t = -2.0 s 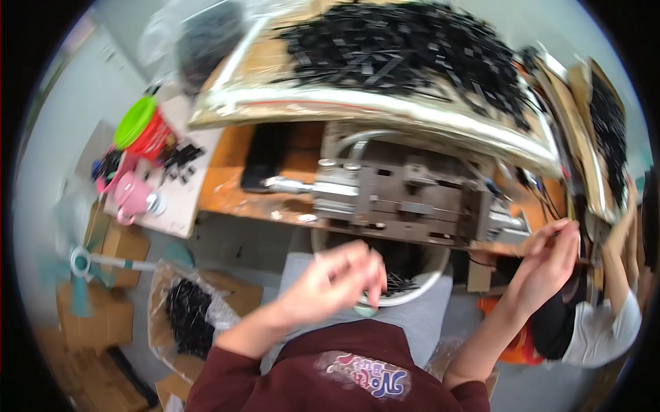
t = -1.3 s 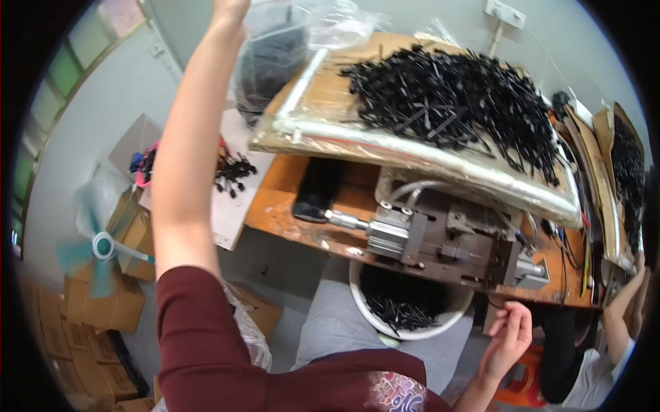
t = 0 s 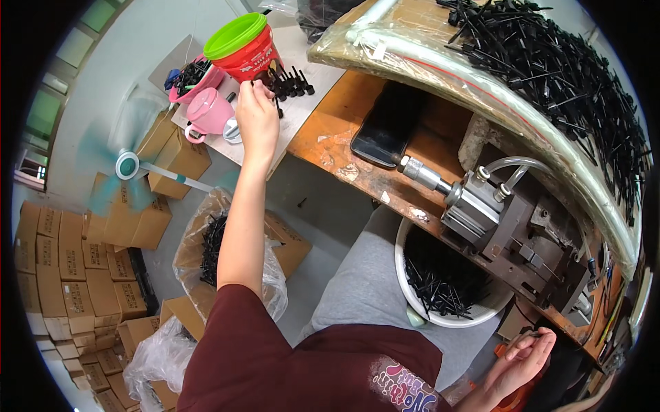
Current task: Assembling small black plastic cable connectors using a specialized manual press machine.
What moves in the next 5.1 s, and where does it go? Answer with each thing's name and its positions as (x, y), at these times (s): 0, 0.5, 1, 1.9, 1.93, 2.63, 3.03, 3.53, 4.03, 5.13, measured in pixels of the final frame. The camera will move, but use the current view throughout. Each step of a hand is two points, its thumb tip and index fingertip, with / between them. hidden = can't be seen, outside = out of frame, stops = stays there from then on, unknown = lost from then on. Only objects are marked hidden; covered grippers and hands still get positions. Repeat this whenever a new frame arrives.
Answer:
black plastic stem with cap: (529, 334) (518, 323) (503, 310) (509, 322) (509, 321) (507, 325) (521, 289) (531, 243) (531, 243) hidden
black plastic stem with cap: (278, 107) (358, 171) (487, 303) (437, 364) (437, 364) (437, 367) (464, 353) (506, 317) (506, 314) (494, 309)
left hand: (262, 84)/(265, 91) (278, 133)/(265, 133) (462, 335)/(484, 309) (456, 358)/(480, 344) (456, 358)/(480, 345) (456, 358)/(479, 344) (477, 331)/(492, 315) (502, 295)/(512, 278) (503, 300)/(515, 282) (473, 332)/(496, 309)
right hand: (550, 337)/(542, 330) (531, 330)/(522, 331) (521, 301)/(510, 298) (536, 303)/(521, 302) (536, 304)/(521, 302) (526, 312)/(518, 306) (514, 310)/(516, 295) (532, 328)/(531, 319) (618, 206)/(624, 190) (598, 172)/(598, 162)

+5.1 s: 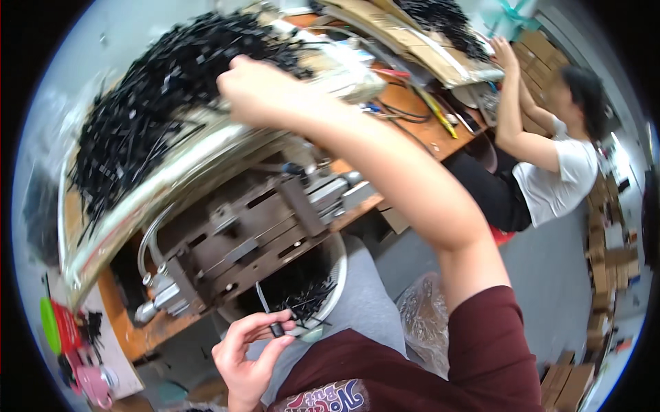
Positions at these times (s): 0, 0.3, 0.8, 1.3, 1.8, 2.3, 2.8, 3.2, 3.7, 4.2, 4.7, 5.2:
black plastic stem with cap: (269, 313) (280, 317) (273, 321) (279, 327) (299, 320) (288, 317) (327, 336) (319, 347) (313, 351) (311, 352) hidden hidden
black plastic stem with cap: hidden hidden (413, 217) (403, 255) (381, 257) (362, 259) (342, 280) (324, 296) (315, 303) (312, 306) (247, 244) (248, 238)
black plastic stem with cap: hidden hidden hidden hidden hidden hidden hidden hidden hidden hidden (322, 273) (338, 289)
left hand: (284, 337)/(268, 312) (291, 334)/(280, 319) (292, 334)/(275, 322) (310, 343)/(279, 328) (307, 332)/(295, 321) (305, 331)/(285, 318) (330, 339)/(324, 320) (323, 350)/(317, 333) (314, 353)/(309, 338) (309, 356)/(306, 339) (278, 297)/(268, 281) (275, 289)/(268, 275)
right hand: (242, 106)/(239, 99) (239, 83)/(241, 82) (436, 203)/(427, 189) (418, 243)/(408, 233) (559, 218)/(560, 188) (372, 243)/(357, 244) (352, 259)/(339, 258) (330, 267)/(319, 263) (318, 278)/(309, 271) (313, 288)/(302, 281) (326, 267)/(321, 254) (337, 270)/(334, 262)

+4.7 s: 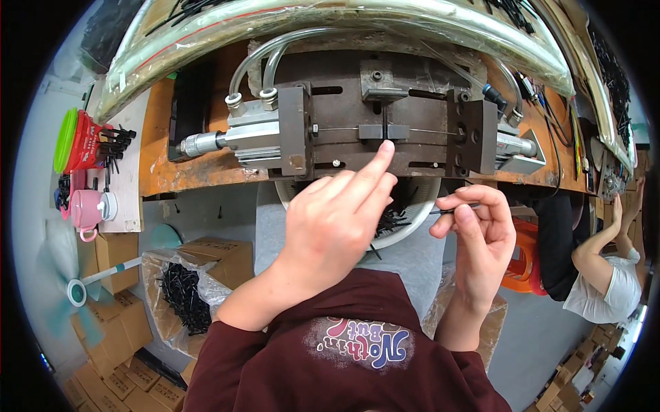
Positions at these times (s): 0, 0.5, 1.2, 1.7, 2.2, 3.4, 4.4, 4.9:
black plastic stem with cap: (452, 210) (454, 237) (444, 225) (419, 236) (418, 233) (426, 244) (447, 262) (433, 240)
black plastic stem with cap: hidden hidden hidden hidden (120, 156) (420, 270) (402, 221) (383, 243)
left hand: (381, 204)/(386, 181) (382, 193)/(387, 174) (121, 143)/(100, 151) (122, 123)/(115, 126) (114, 149)/(112, 145) (427, 232)/(424, 229) (419, 220)/(416, 238) (419, 225)/(399, 257)
right hand: (462, 207)/(463, 189) (469, 217)/(467, 206) (457, 211)/(455, 201) (434, 221)/(433, 211) (431, 222)/(428, 212) (414, 324)/(411, 324) (470, 257)/(473, 248) (450, 250)/(454, 240)

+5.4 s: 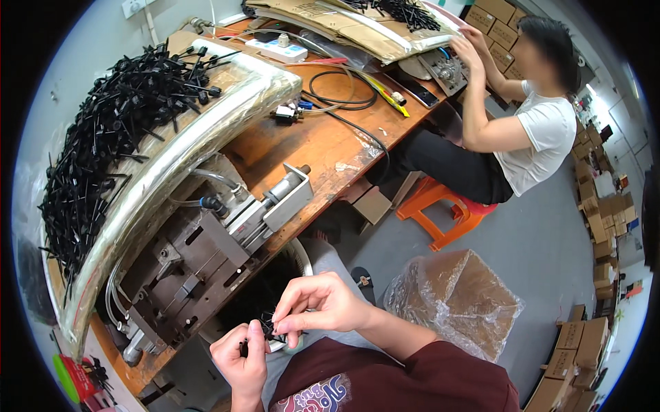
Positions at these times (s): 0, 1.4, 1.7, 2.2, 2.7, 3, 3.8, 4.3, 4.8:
black plastic stem with cap: (276, 330) (378, 230) (424, 242) (332, 298) (268, 329) (266, 329) (250, 329) (190, 279) (190, 274)
black plastic stem with cap: (243, 349) (246, 360) (242, 365) (242, 355) (247, 339) (246, 341) (226, 353) hidden hidden
black plastic stem with cap: hidden hidden hidden hidden (272, 335) (272, 333) (271, 321) (267, 305) (278, 302)
left hand: (256, 321)/(263, 345) (248, 332)/(254, 354) (242, 334)/(252, 355) (248, 324)/(246, 351) (251, 317)/(249, 339) (249, 320)/(248, 338) (255, 345)/(243, 326) (231, 321)/(215, 310) (226, 315)/(213, 306)
right hand: (286, 327)/(280, 318) (392, 226)/(396, 197) (432, 237)/(483, 178) (290, 282)/(284, 270) (280, 329)/(277, 319) (278, 327)/(280, 319) (271, 311)/(270, 300) (275, 308)/(266, 298) (281, 303)/(275, 296)

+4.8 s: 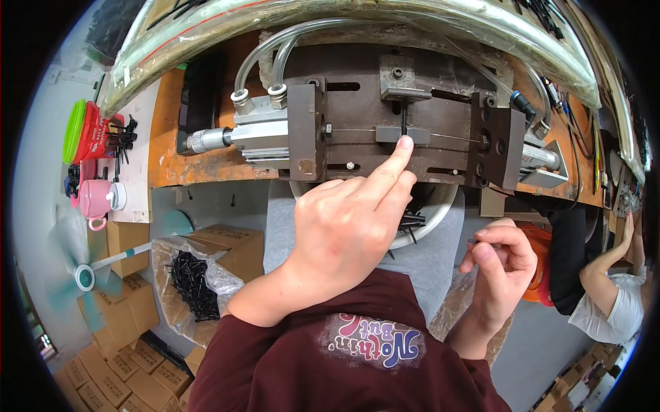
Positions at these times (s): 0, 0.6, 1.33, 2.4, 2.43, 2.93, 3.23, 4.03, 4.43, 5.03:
black plastic stem with cap: (475, 242) (438, 264) (408, 267) (406, 268) (407, 268) (408, 268) (407, 267) (406, 127) (406, 119) (407, 131)
left hand: (398, 199)/(401, 179) (409, 211)/(374, 238) (405, 223)/(371, 252) (398, 217)/(369, 247) (398, 217)/(369, 247) (399, 221)/(370, 249) (397, 224)/(374, 245) (403, 215)/(402, 193) (401, 200)/(402, 181) (424, 226)/(413, 186)
right hand: (476, 246)/(481, 236) (432, 272)/(451, 266) (404, 280)/(419, 276) (401, 282)/(428, 280) (402, 282)/(430, 280) (412, 276)/(426, 277) (402, 273)/(418, 278) (474, 224)/(484, 204) (472, 233)/(479, 221) (482, 239)/(484, 221)

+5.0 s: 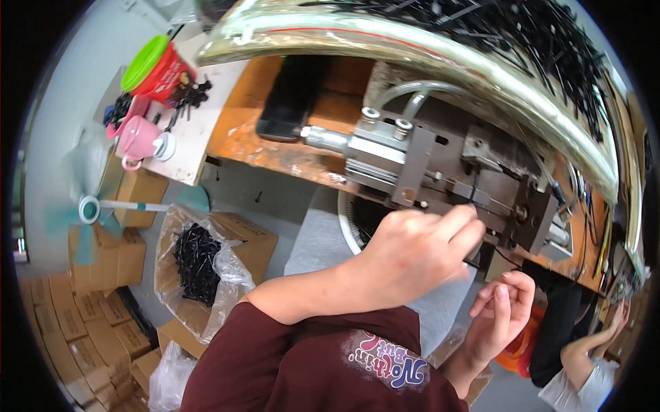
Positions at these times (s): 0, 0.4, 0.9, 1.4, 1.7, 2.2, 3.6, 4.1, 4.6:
black plastic stem with cap: hidden (183, 103) (185, 123) stops
black plastic stem with cap: hidden hidden hidden hidden hidden (495, 8) (469, 180) (467, 176) (465, 175)
left hand: (465, 266)/(468, 233) (184, 108)/(188, 101) (186, 121)/(174, 119) (279, 199)/(255, 177) (345, 236)/(328, 217) (366, 247)/(360, 229) (444, 246)/(457, 229) (438, 240)/(450, 225) (435, 230)/(443, 219)
right hand: (503, 287)/(507, 274) (530, 300)/(521, 275) (533, 282)/(531, 254) (464, 5)/outside (442, 3)/outside (489, 10)/outside (500, 40)/(506, 24) (513, 24)/(520, 24) (521, 11)/(528, 17)

